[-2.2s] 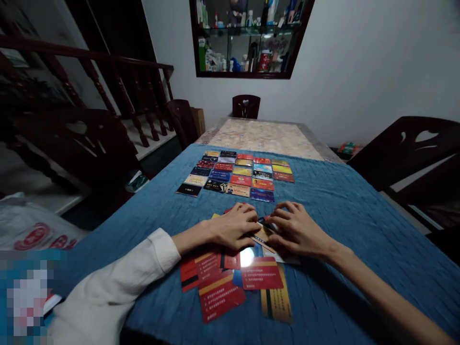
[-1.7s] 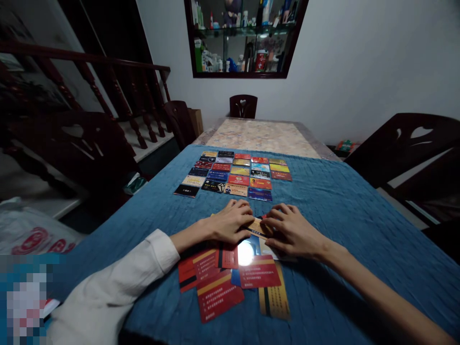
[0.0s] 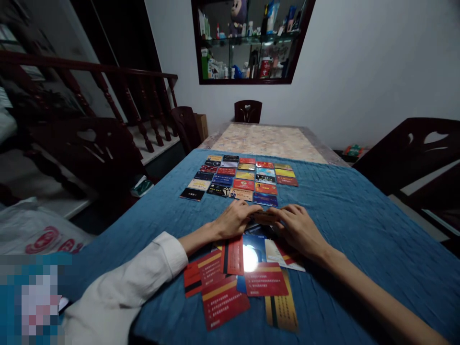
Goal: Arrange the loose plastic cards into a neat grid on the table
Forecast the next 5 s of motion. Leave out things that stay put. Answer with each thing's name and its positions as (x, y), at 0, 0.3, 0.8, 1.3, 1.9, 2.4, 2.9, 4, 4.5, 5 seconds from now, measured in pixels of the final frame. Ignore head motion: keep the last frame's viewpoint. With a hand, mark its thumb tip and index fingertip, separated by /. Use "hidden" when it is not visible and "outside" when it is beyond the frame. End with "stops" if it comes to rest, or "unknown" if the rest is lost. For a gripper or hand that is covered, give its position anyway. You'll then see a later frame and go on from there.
tan VIP card: (264, 218) (264, 217) (262, 214) (256, 206) (243, 194) stops
red card with black stripe: (232, 257) (232, 257) (232, 257) (232, 257) (232, 257) (232, 257) (232, 257) (232, 257) (234, 253) (234, 237)
left hand: (249, 218)/(262, 210) (249, 218)/(260, 210) (246, 216)/(258, 205) (242, 212)/(252, 195) (232, 197)/(236, 191) (232, 199)/(236, 195) (233, 199)/(236, 195) (235, 213)/(240, 208) (236, 247)/(241, 227) (233, 228)/(235, 221)
right hand: (277, 221)/(265, 212) (276, 222)/(266, 211) (275, 220)/(265, 206) (267, 211)/(261, 200) (252, 198)/(249, 193) (250, 201)/(248, 197) (250, 200)/(249, 198) (250, 198)/(250, 195) (247, 207)/(244, 203) (238, 222)/(240, 218)

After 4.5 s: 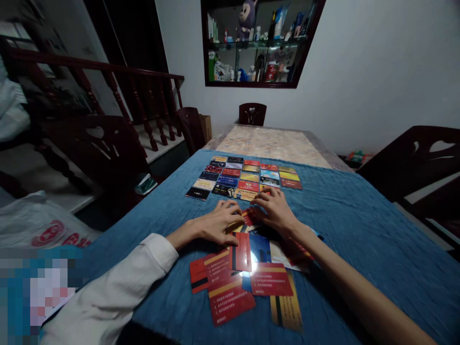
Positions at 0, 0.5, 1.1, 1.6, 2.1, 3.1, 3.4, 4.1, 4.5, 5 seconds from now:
red card with black stripe: (240, 252) (241, 236) (241, 234) (243, 226) (245, 220) (242, 215) (240, 213) (247, 198) (250, 185) (254, 164)
left hand: (241, 246)/(246, 227) (238, 228)/(241, 221) (238, 233)/(233, 227) (230, 226)/(238, 226) (232, 218)/(237, 219) (229, 216)/(238, 206) (227, 214)/(236, 205) (234, 205)/(244, 188) (240, 191)/(247, 178) (246, 169)/(249, 161)
right hand: (253, 208)/(249, 204) (244, 222)/(245, 219) (239, 250)/(245, 232) (253, 234)/(248, 230) (261, 225)/(249, 225) (250, 222)/(245, 206) (250, 221)/(244, 205) (258, 205)/(252, 190) (261, 191)/(256, 178) (262, 169)/(259, 160)

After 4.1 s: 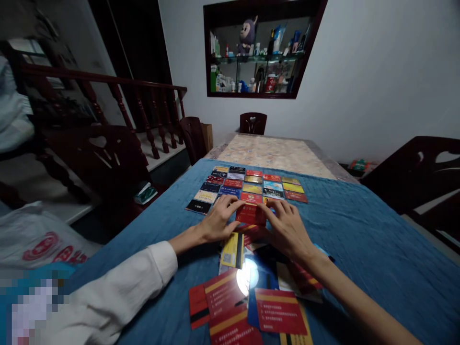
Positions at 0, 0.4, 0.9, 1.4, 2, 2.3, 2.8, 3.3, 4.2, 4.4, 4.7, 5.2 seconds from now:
red card with black stripe: (251, 215) (254, 199) (257, 176) (256, 170) (254, 171) stops
yellow card with black stripe: (232, 251) (232, 251) (232, 251) (232, 251) (232, 251) (232, 251) (232, 251) (232, 251) (232, 251) (232, 251) (232, 251) (239, 244)
left hand: (238, 221)/(247, 203) (243, 206)/(250, 191) (248, 181)/(252, 173) (249, 172)/(251, 169) (248, 172)/(249, 173) (247, 173)/(248, 174) (246, 175)/(248, 176) (246, 172)/(249, 173) (247, 193)/(252, 190) (244, 205)/(247, 202) (244, 234)/(238, 229) (248, 260)/(235, 241)
right hand: (263, 222)/(256, 205) (265, 206)/(260, 192) (265, 181)/(262, 172) (264, 174)/(260, 170) (262, 175)/(258, 171) (262, 176)/(258, 173) (263, 176)/(258, 175) (264, 175)/(259, 171) (265, 187)/(263, 190) (260, 199)/(258, 202) (250, 222)/(247, 221) (247, 234)/(242, 231)

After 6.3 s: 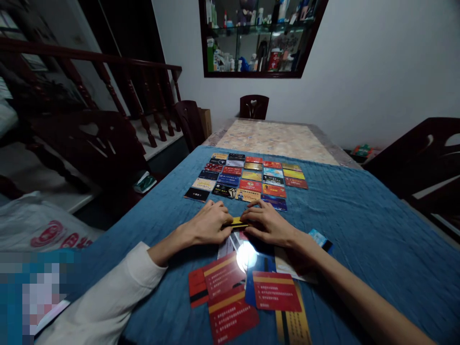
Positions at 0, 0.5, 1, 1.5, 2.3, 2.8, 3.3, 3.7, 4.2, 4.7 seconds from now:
yellow card with black stripe: (238, 222) (237, 212) (237, 211) (238, 211) (239, 208) (240, 207) (244, 205) (260, 206) (285, 204) (298, 195)
left hand: (230, 228)/(228, 230) (222, 208)/(231, 210) (221, 207)/(231, 207) (222, 212)/(231, 203) (224, 210)/(233, 200) (227, 212)/(236, 197) (232, 215)/(239, 196) (246, 216)/(254, 197) (273, 211)/(279, 196) (286, 200)/(290, 189)
right hand: (244, 229)/(240, 224) (251, 213)/(242, 208) (253, 214)/(242, 206) (253, 215)/(243, 204) (251, 214)/(243, 200) (253, 212)/(245, 196) (257, 212)/(249, 196) (274, 212)/(264, 193) (300, 211)/(293, 192) (311, 202)/(305, 187)

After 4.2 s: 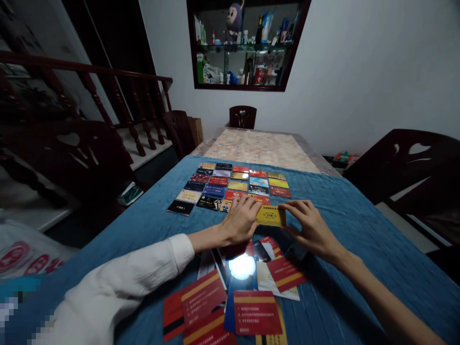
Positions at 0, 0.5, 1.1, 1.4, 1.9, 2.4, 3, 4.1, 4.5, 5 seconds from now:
yellow card with black stripe: (269, 216) (282, 205) (285, 202) (287, 196) (286, 201) stops
left hand: (257, 224)/(262, 208) (270, 212)/(273, 200) (276, 206)/(277, 199) (277, 201)/(277, 194) (275, 205)/(275, 198) (275, 205)/(274, 200) (276, 205)/(274, 202) (270, 230)/(270, 225) (275, 261)/(275, 254) (292, 286)/(286, 259)
right hand: (283, 223)/(275, 204) (294, 213)/(288, 198) (293, 209)/(288, 196) (295, 203)/(290, 192) (292, 207)/(288, 197) (293, 208)/(288, 200) (292, 207)/(288, 202) (298, 203)/(293, 198) (302, 231)/(293, 227) (301, 268)/(288, 248)

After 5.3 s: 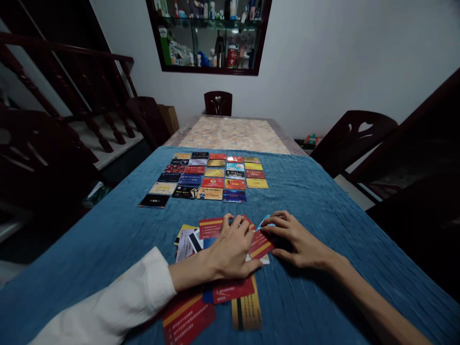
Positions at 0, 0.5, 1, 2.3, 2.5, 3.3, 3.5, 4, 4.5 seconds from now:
dark red card with gold stripes: (261, 243) (260, 244) (259, 234) (250, 219) (251, 220) (251, 217) (252, 213) (241, 206) (211, 189)
left hand: (265, 265)/(256, 239) (260, 262)/(252, 246) (250, 241)/(245, 247) (235, 220)/(249, 212) (235, 220)/(247, 213) (236, 219)/(247, 208) (237, 219)/(245, 204) (227, 210)/(233, 194) (199, 196)/(206, 184)
right hand: (270, 252)/(256, 230) (270, 253)/(260, 239) (270, 234)/(260, 231) (266, 220)/(257, 213) (264, 221)/(257, 213) (262, 221)/(257, 206) (264, 219)/(257, 202) (250, 212)/(243, 195) (223, 195)/(214, 181)

